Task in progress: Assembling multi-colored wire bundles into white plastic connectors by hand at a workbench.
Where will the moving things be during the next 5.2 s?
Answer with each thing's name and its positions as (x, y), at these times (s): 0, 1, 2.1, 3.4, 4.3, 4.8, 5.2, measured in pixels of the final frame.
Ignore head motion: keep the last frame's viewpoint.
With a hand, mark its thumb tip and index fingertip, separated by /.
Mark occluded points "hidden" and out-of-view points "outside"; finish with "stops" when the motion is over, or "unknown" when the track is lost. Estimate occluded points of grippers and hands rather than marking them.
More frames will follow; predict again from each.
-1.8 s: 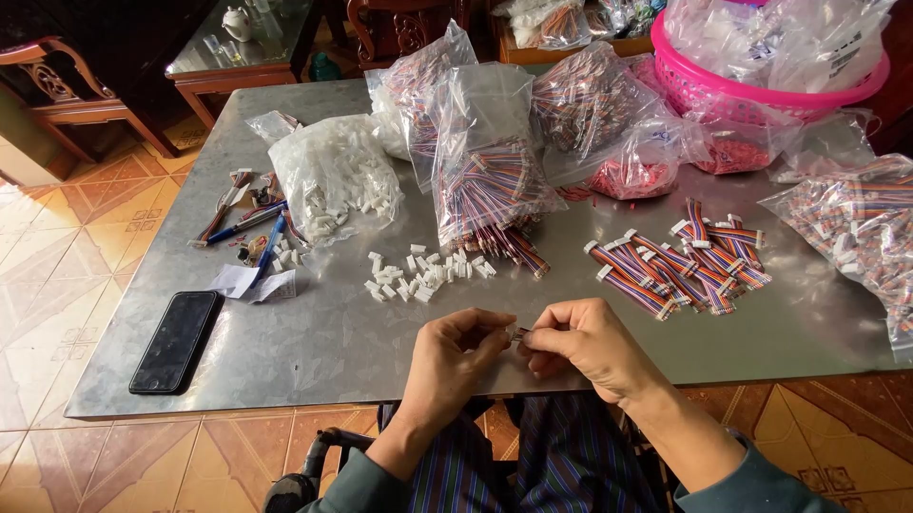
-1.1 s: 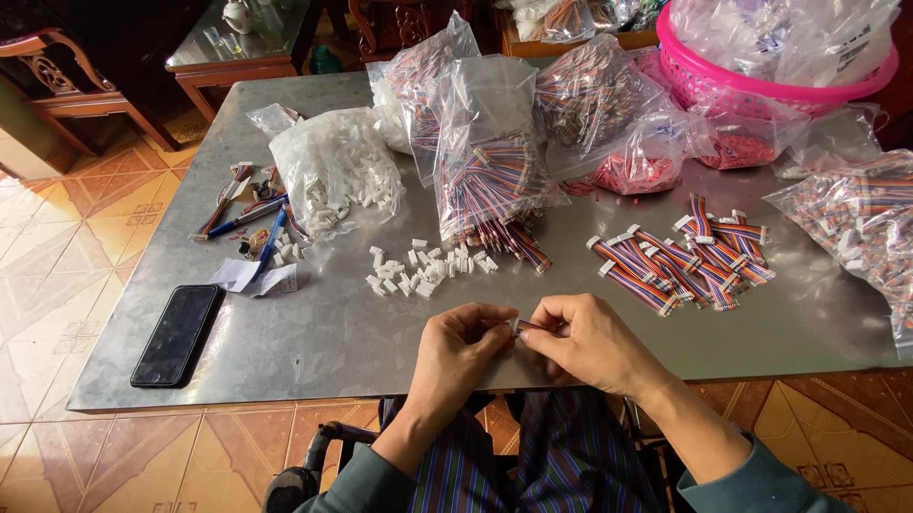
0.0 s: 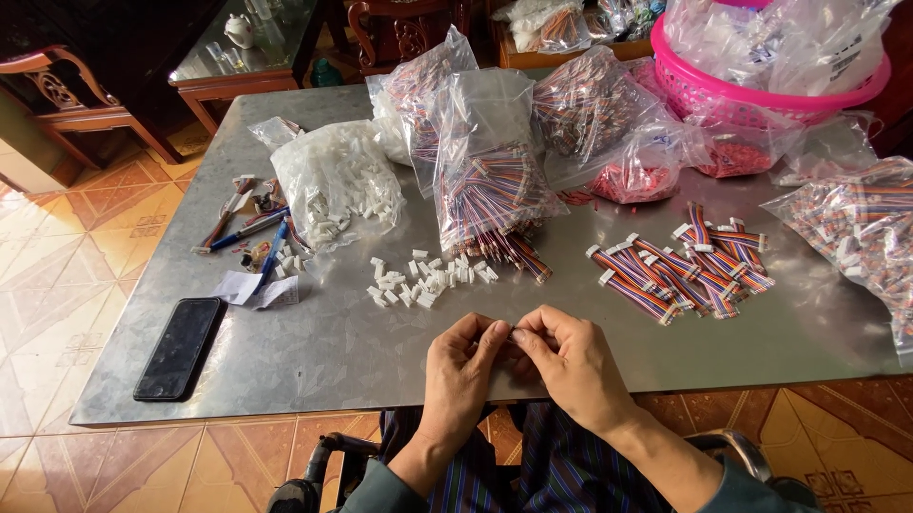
multi-colored wire bundle: (516, 335) (514, 332) (633, 290) stops
multi-colored wire bundle: hidden hidden (508, 289) (520, 339) (530, 381) (514, 348) (537, 323)
white plastic connector: (511, 332) (508, 330) (594, 287) stops
left hand: (506, 323)/(506, 348) (501, 317)/(498, 349) (521, 312)/(514, 316) (523, 369)/(530, 385) (521, 348)/(516, 351) (507, 338)/(501, 339) (418, 312)/(412, 310)
right hand: (514, 334)/(513, 349) (511, 334)/(505, 353) (517, 306)/(509, 299) (509, 348)/(509, 357) (516, 360)/(514, 375) (510, 345)/(502, 352) (533, 323)/(532, 337)

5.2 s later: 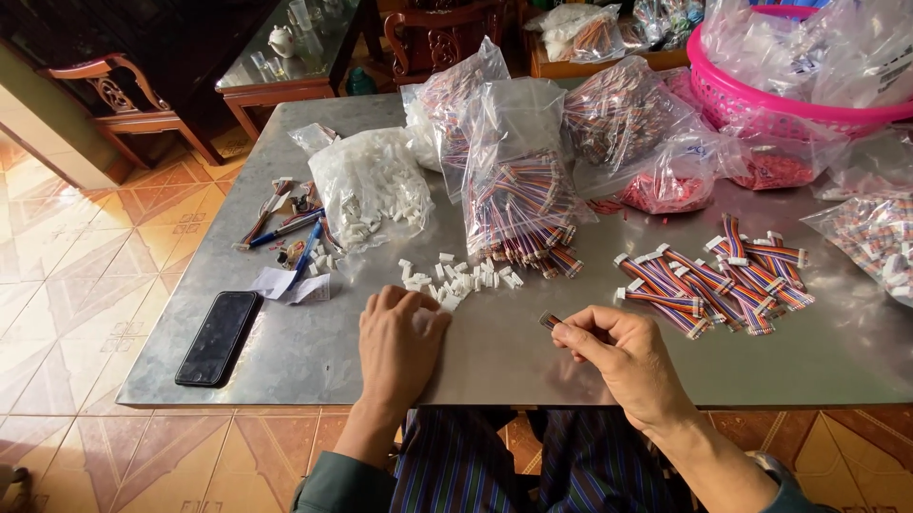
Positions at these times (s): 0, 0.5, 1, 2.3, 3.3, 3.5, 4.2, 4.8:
white plastic connector: hidden hidden (531, 324) (530, 328) (539, 343) (539, 342) (536, 340) (535, 331)
left hand: (443, 314)/(437, 311) (480, 329)/(474, 323) (526, 328)/(530, 327) (523, 323)/(536, 314) (532, 342)/(544, 336) (533, 344)/(545, 335) (529, 339)/(541, 329) (530, 328)/(534, 349)
right hand: (558, 329)/(556, 344) (552, 336)/(555, 349) (553, 331)/(553, 344) (548, 334)/(548, 350) (549, 345)/(550, 361) (549, 347)/(557, 365) (543, 349)/(544, 362) (542, 346)/(543, 358)

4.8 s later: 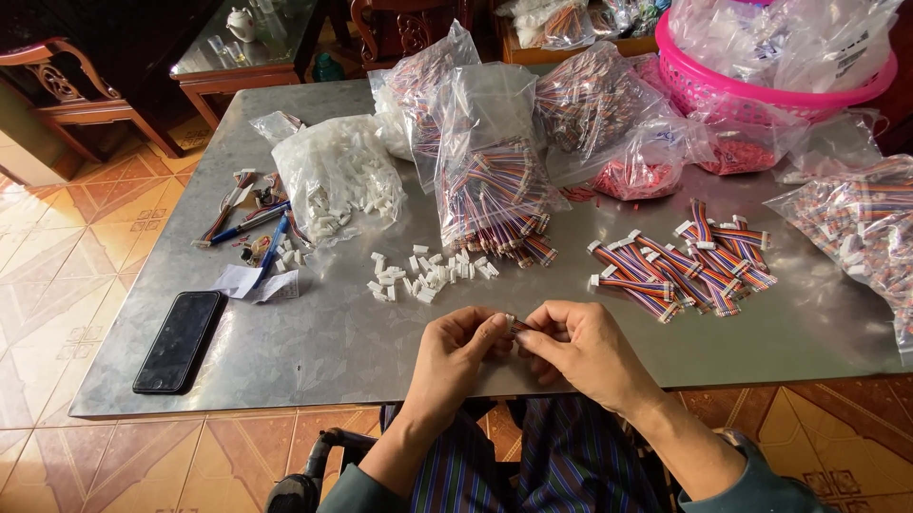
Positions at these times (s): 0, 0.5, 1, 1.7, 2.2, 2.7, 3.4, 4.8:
multi-colored wire bundle: (526, 328) (524, 329) (523, 329) (524, 330) (607, 283) hidden hidden hidden
multi-colored wire bundle: hidden hidden hidden hidden hidden (526, 274) (487, 295) (509, 352)
white plastic connector: (511, 321) (512, 322) (512, 323) (511, 322) (575, 279) hidden hidden hidden
left hand: (505, 317)/(510, 338) (505, 315)/(509, 341) (503, 316)/(505, 342) (504, 314)/(505, 340) (510, 318)/(514, 301) (518, 301)/(518, 310) (489, 319)/(492, 326) (509, 335)/(500, 346)
right hand: (518, 335)/(519, 347) (516, 328)/(521, 349) (519, 328)/(514, 342) (513, 334)/(515, 348) (566, 292)/(583, 282) (533, 283)/(546, 272) (584, 264)/(582, 262) (504, 353)/(499, 368)

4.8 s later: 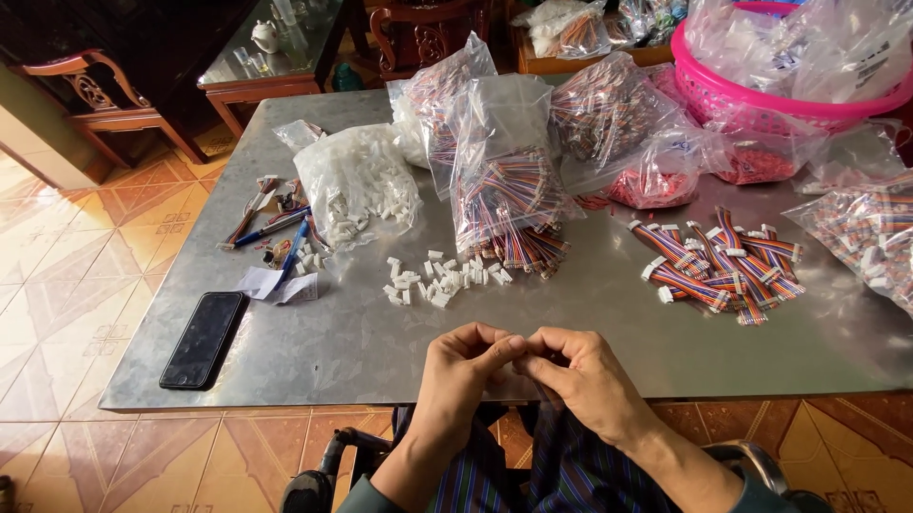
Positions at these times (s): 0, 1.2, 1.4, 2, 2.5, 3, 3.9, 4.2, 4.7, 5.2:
multi-colored wire bundle: (522, 356) (547, 327) (544, 329) (542, 332) (544, 333) (543, 339) (537, 339) (544, 336) (542, 335) (536, 335)
white plastic connector: hidden hidden (511, 317) (519, 324) (522, 329) stops
left hand: (522, 340)/(513, 351) (487, 321)/(481, 306) (506, 319)/(511, 318) (511, 320)/(519, 313) (516, 324)/(524, 318) (523, 329)/(529, 324) (522, 337)/(530, 330) (524, 335)/(530, 328) (523, 333)/(530, 325) (517, 323)/(515, 347)
right hand: (517, 358)/(512, 372) (539, 330)/(543, 348) (538, 330)/(533, 339) (535, 333)/(530, 343) (537, 334)/(539, 355) (542, 339)/(545, 362) (534, 341)/(538, 358) (538, 341)/(545, 357) (535, 337)/(534, 351) (530, 336)/(527, 351)

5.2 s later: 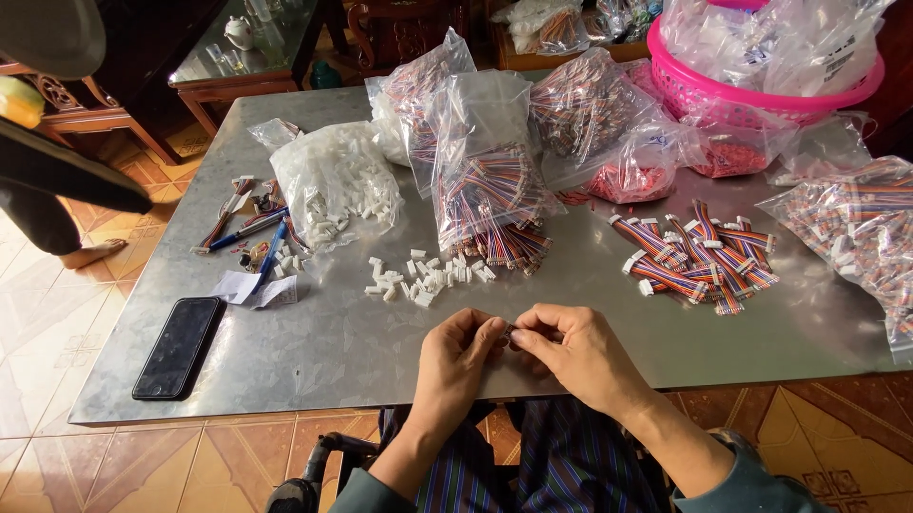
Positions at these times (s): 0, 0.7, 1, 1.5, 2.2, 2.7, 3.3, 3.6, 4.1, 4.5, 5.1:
multi-colored wire bundle: (519, 333) (520, 330) (523, 327) (558, 307) (576, 300) (602, 291) (628, 302) stops
multi-colored wire bundle: hidden hidden hidden hidden hidden (493, 266) (489, 303) (484, 306) (509, 319) (515, 333) (519, 360)
white plastic connector: (509, 329) (509, 325) (517, 318) (531, 306) (550, 290) (575, 285) (594, 284) stops
left hand: (501, 321)/(500, 346) (500, 316)/(497, 342) (507, 316)/(508, 339) (543, 298)/(521, 307) (512, 261)/(486, 261) (495, 280)/(499, 284) (496, 328)/(498, 339) (489, 335)/(492, 345) (505, 349)/(510, 357) (516, 358)/(518, 368) (514, 333)/(511, 332)
right hand: (514, 334)/(511, 349) (510, 336)/(511, 346) (513, 329)/(516, 348) (544, 312)/(542, 324) (556, 302)/(551, 314) (589, 290)/(590, 293) (502, 312)/(492, 309) (497, 306)/(489, 310) (497, 340)/(501, 341) (507, 328)/(506, 333) (508, 346)/(505, 356)

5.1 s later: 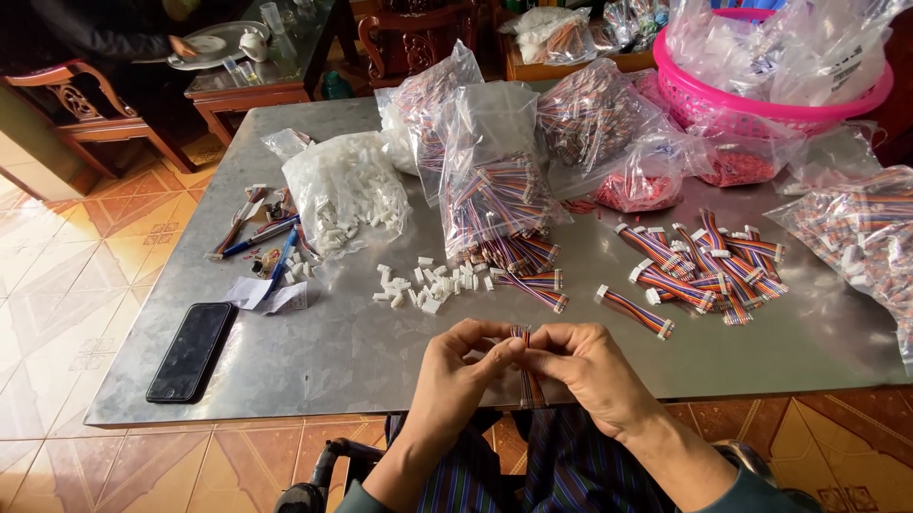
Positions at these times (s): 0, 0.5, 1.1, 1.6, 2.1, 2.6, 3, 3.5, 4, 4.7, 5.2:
multi-colored wire bundle: (526, 368) (539, 379) (515, 346) (546, 322) (552, 323) (547, 327) (539, 334) (538, 334) (540, 335) (538, 344) (537, 344)
white plastic connector: hidden hidden hidden hidden hidden (512, 324) (509, 324) (513, 328) (513, 330) (522, 339) (520, 341)
left hand: (522, 341)/(519, 340) (530, 344)/(525, 354) (503, 332)/(502, 348) (408, 302)/(384, 299) (442, 306)/(445, 297) (505, 323)/(514, 323) (501, 321)/(511, 311) (504, 322)/(517, 314) (505, 324)/(516, 315) (514, 337)/(524, 327) (511, 343)/(521, 335)
right hand: (515, 354)/(512, 363) (519, 358)/(522, 375) (511, 343)/(506, 351) (543, 324)/(540, 334) (541, 323)/(541, 333) (539, 326)/(536, 338) (530, 334)/(525, 342) (531, 336)/(530, 347) (527, 335)/(524, 344) (536, 342)/(542, 364) (530, 345)/(535, 364)

